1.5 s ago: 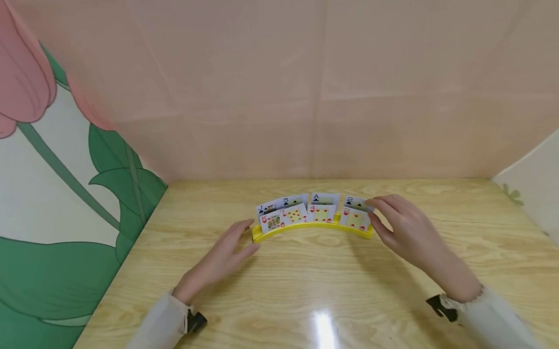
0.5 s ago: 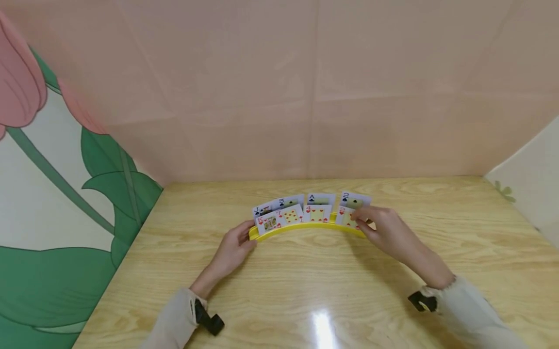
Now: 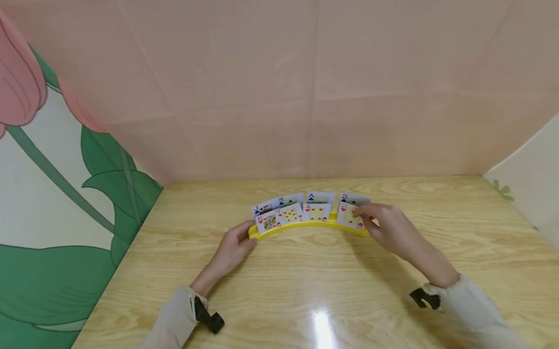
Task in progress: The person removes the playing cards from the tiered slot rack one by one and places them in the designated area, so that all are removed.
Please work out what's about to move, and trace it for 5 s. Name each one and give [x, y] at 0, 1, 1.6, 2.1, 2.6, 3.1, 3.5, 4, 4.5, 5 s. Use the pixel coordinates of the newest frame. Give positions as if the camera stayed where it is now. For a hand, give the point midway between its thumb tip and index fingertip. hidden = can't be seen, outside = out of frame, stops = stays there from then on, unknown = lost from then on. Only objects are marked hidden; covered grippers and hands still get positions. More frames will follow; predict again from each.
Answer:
two of hearts playing card: [351, 217] [388, 198] [394, 196] [389, 197] [387, 200] [380, 203] [378, 207] stops
right hand: [368, 218] [405, 191] [408, 185] [404, 192] [402, 197] [397, 200] [392, 209] [393, 215] [393, 209] [390, 194]

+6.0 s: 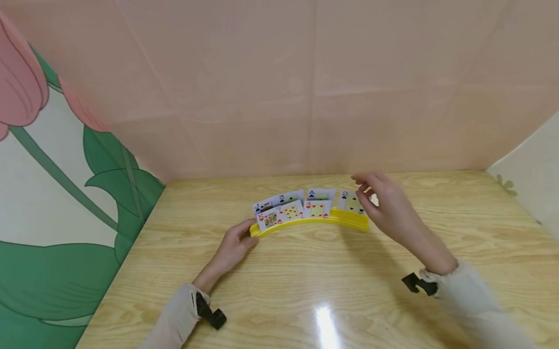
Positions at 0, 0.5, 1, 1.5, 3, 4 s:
four of hearts playing card: [317, 209] [317, 209] [317, 209] [318, 211] [327, 208] [352, 192]
right hand: [366, 187] [346, 208] [341, 213] [338, 215] [347, 210] [371, 188]

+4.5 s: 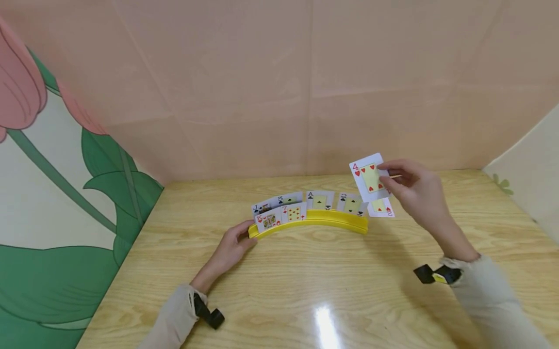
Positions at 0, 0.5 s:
right hand: [390, 174] [401, 172]

